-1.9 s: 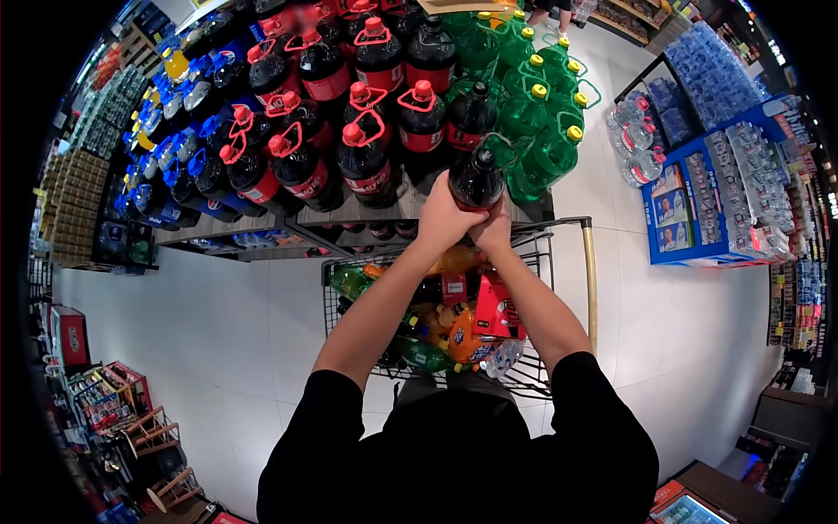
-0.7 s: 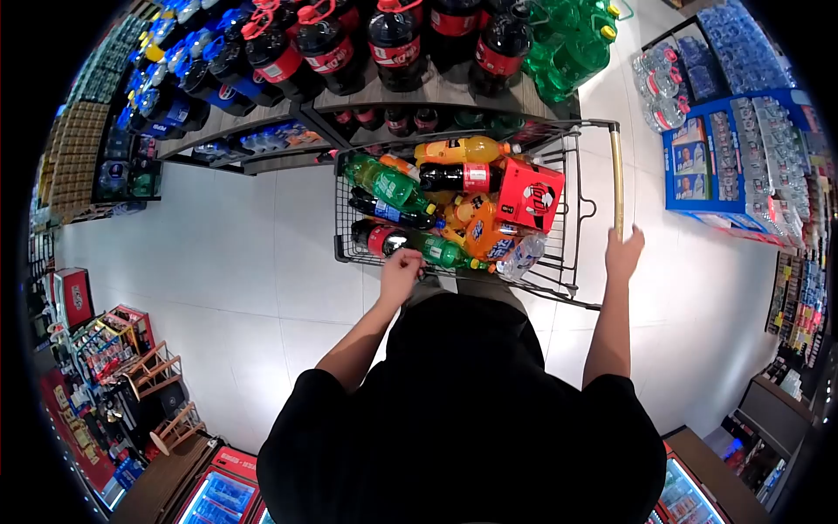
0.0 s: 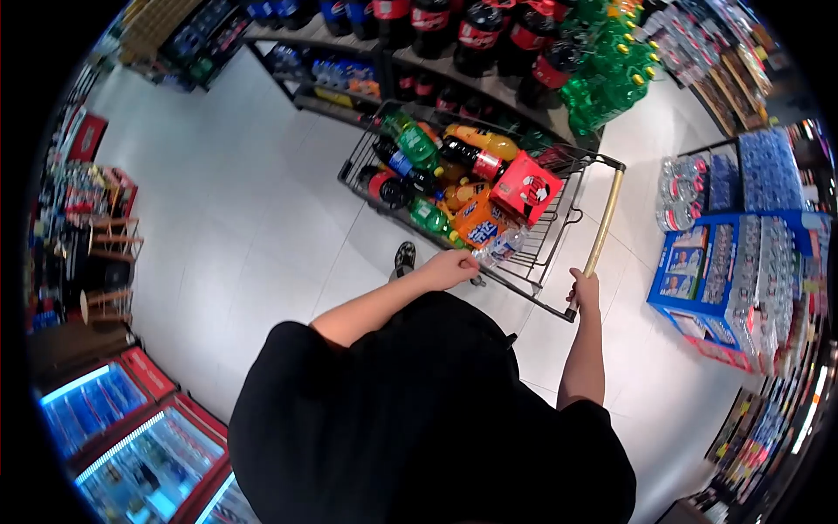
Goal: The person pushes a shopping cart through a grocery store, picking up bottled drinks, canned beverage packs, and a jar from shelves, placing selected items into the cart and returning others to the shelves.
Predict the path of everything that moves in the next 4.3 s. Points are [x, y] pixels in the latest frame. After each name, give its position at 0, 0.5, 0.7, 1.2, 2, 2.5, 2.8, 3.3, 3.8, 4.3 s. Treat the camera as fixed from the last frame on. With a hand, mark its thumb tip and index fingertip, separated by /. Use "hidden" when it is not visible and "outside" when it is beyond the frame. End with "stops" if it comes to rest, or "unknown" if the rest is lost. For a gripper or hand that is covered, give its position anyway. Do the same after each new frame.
shopping cart with gold handle: [471, 194] [475, 194] [473, 195] [475, 199] [443, 208] [439, 208] [429, 199] [396, 186] [349, 155] [314, 142]
left hand: [476, 274]/[473, 270] [544, 341]/[540, 312] [555, 344]/[546, 320] [526, 344]/[513, 335] [442, 341]/[432, 335] [469, 338]/[459, 339] [485, 316]/[472, 321] [459, 287]/[450, 293] [403, 236]/[394, 240] [350, 200]/[344, 205]
right hand: [571, 270]/[578, 277] [562, 286]/[564, 288] [553, 293]/[552, 297] [605, 254]/[618, 251] [553, 268]/[557, 271] [562, 252]/[564, 251] [559, 219]/[559, 218] [527, 177]/[530, 179] [467, 131]/[470, 131] [416, 99]/[427, 99]

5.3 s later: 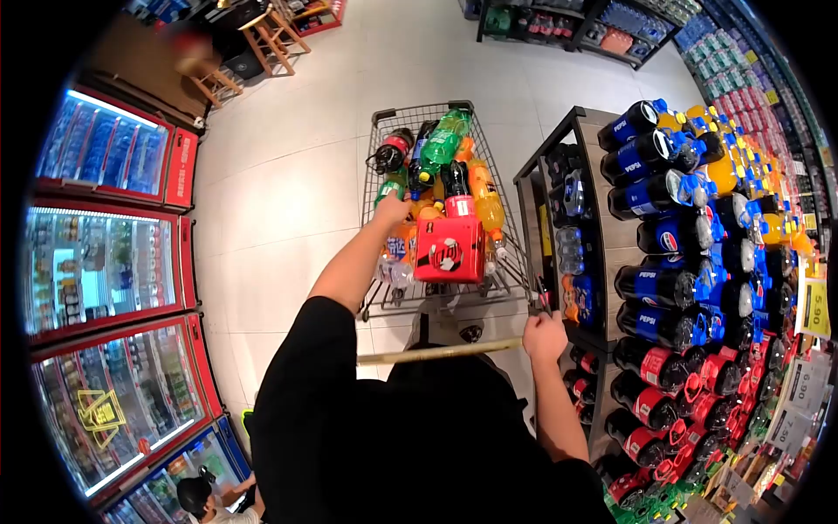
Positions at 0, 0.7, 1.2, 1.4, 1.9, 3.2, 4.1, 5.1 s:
shopping cart with gold handle: [435, 216] [438, 187] [437, 184] [441, 189] [443, 194] [451, 192] stops
large Pepsi bottle with blue cap: [420, 157] [418, 147] [406, 153] [407, 157] [399, 170] [606, 273] [591, 285] [651, 316]
left hand: [409, 202]/[395, 191] [421, 179]/[410, 183] [413, 171]/[402, 173] [412, 146]/[399, 154] [445, 110]/[416, 116] [656, 344]/[649, 283] [618, 315]/[630, 343] [639, 386]/[643, 331]
right hand: [536, 316]/[539, 319] [544, 295]/[545, 297] [548, 280]/[549, 286] [549, 279]/[551, 287] [544, 270]/[554, 265] [647, 366]/[681, 310] [695, 309]/[677, 273] [748, 321]/[741, 308]

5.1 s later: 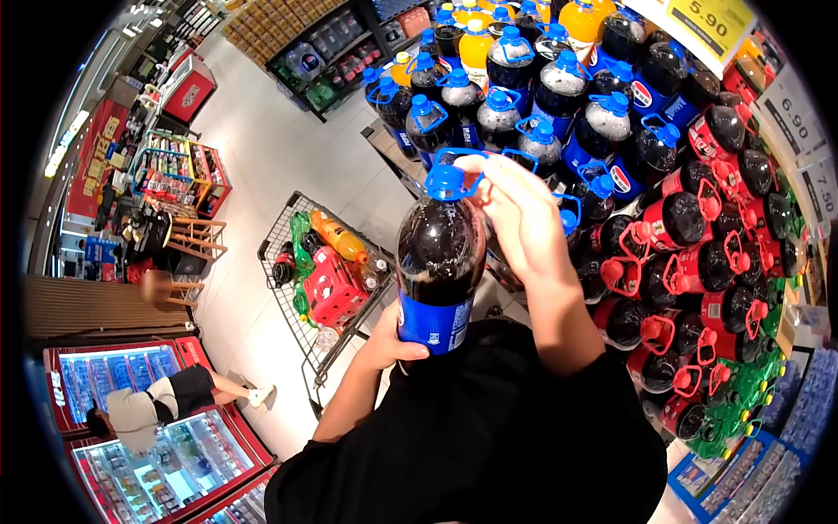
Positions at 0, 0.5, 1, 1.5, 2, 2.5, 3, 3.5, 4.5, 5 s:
shopping cart with gold handle: [323, 278] [323, 278] [323, 278] [323, 278] [323, 278] [321, 277] [300, 263] [271, 241] [246, 206] [239, 201]
large Pepsi bottle with blue cap: [440, 266] [402, 212] [451, 170] [466, 158] [453, 168] stops
left hand: [430, 354]/[440, 286] [434, 257]/[398, 206] [466, 205]/[443, 169] [479, 196]/[452, 164] [402, 256]/[394, 243] [347, 371]/[351, 383] [316, 350]/[318, 361] [262, 306]/[267, 316] [230, 257]/[235, 269] [207, 261]/[209, 268]
right hand: [496, 164]/[463, 166] [388, 132]/[413, 151] [449, 129]/[467, 140] [482, 117]/[499, 121] [407, 190]/[407, 184] [381, 330]/[413, 313] [349, 301]/[373, 297] [292, 265]/[310, 261] [253, 219]/[269, 216] [229, 243]/[238, 246]

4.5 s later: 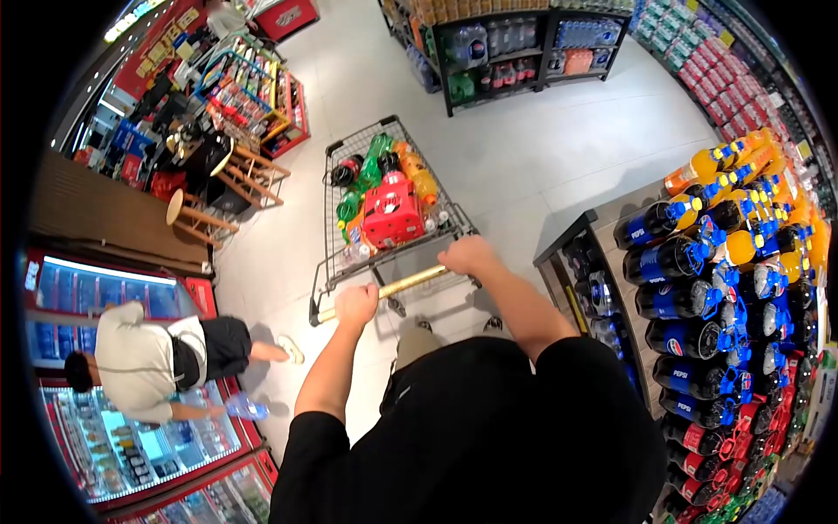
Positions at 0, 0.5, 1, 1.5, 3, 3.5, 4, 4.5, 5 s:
shopping cart with gold handle: [385, 203] [363, 184] [355, 174] [381, 150] [375, 81] [359, 64] [349, 51] [332, 44] [321, 34]
left hand: [372, 285]/[367, 298] [309, 257]/[305, 264] [308, 238]/[308, 247] [333, 238]/[331, 237] [335, 140]/[331, 142] [319, 113]/[316, 116] [312, 94]/[308, 97] [295, 79]/[292, 83] [289, 63]/[288, 64]
right hand: [444, 260]/[459, 261] [372, 262]/[381, 268] [369, 239]/[385, 249] [443, 194]/[455, 203] [423, 91]/[431, 95] [396, 71]/[405, 75] [378, 50]/[385, 54] [350, 39]/[356, 43] [331, 29]/[340, 30]

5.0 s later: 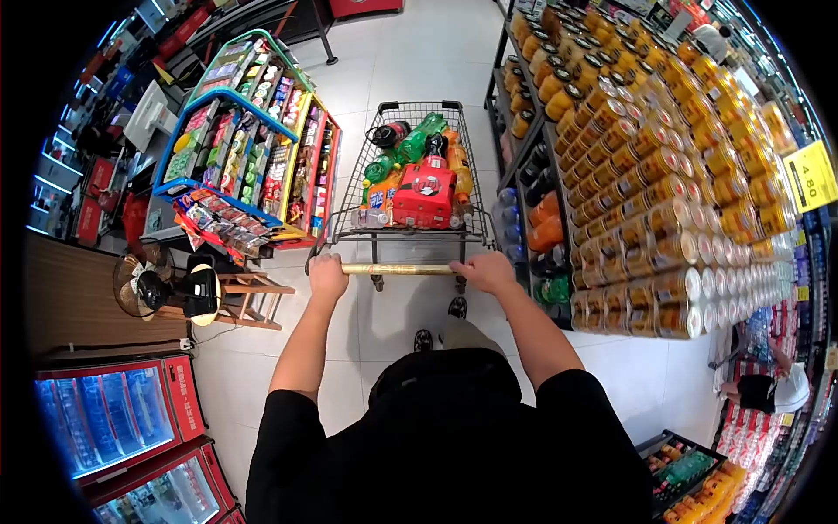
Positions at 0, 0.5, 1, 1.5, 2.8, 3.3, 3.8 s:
shopping cart with gold handle: [414, 181] [419, 115] [404, 68] [412, 34] [464, 1] outside outside
left hand: [339, 268]/[337, 266] [355, 194]/[355, 194] [348, 120]/[348, 124] [349, 68]/[349, 71] [401, 2]/[402, 3] outside outside
right hand: [457, 267]/[471, 270] [479, 190]/[484, 189] [450, 123]/[456, 128] [433, 76]/[439, 81] [444, 15]/[445, 17] [456, 9]/[457, 12] [468, 4]/[469, 7]

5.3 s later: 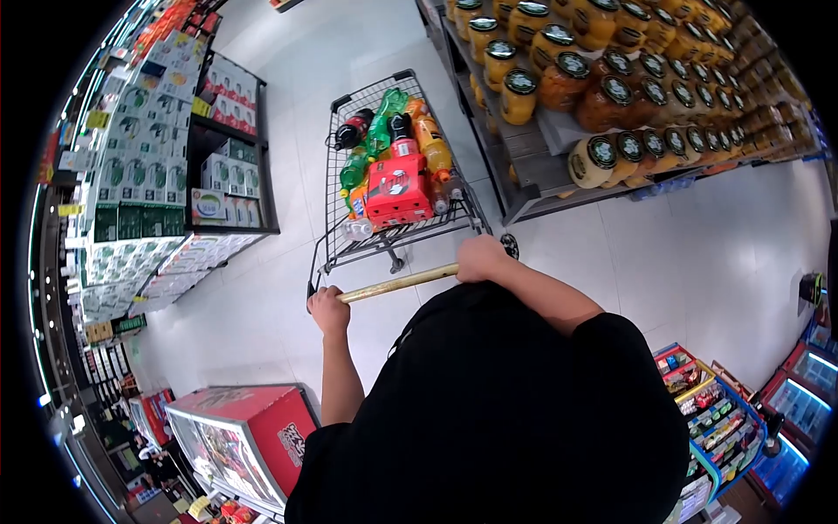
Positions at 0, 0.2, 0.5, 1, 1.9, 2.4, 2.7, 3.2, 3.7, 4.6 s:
shopping cart with gold handle: [389, 177] [395, 167] [397, 162] [397, 164] [395, 167] [400, 158] stops
glass jar of pale fruit with green lid: [592, 161] [592, 161] [592, 161] [592, 161] [587, 166] [527, 191] [472, 265] [401, 325] [397, 333] [352, 256]
left hand: [337, 295]/[340, 297] [342, 289]/[344, 290] [345, 286]/[348, 286] [348, 286]/[352, 286] [349, 294]/[352, 291] [471, 235]/[444, 167] [459, 313]/[439, 221] [406, 373]/[379, 304] [371, 339]/[385, 315] [314, 248]/[349, 234]
right hand: [470, 272]/[472, 266] [479, 261]/[479, 255] [485, 256]/[482, 249] [592, 187]/[621, 179] [574, 171]/[605, 169] [527, 219]/[544, 158] [483, 300]/[472, 217] [407, 366]/[394, 300] [391, 321]/[391, 313] [367, 208]/[366, 215]

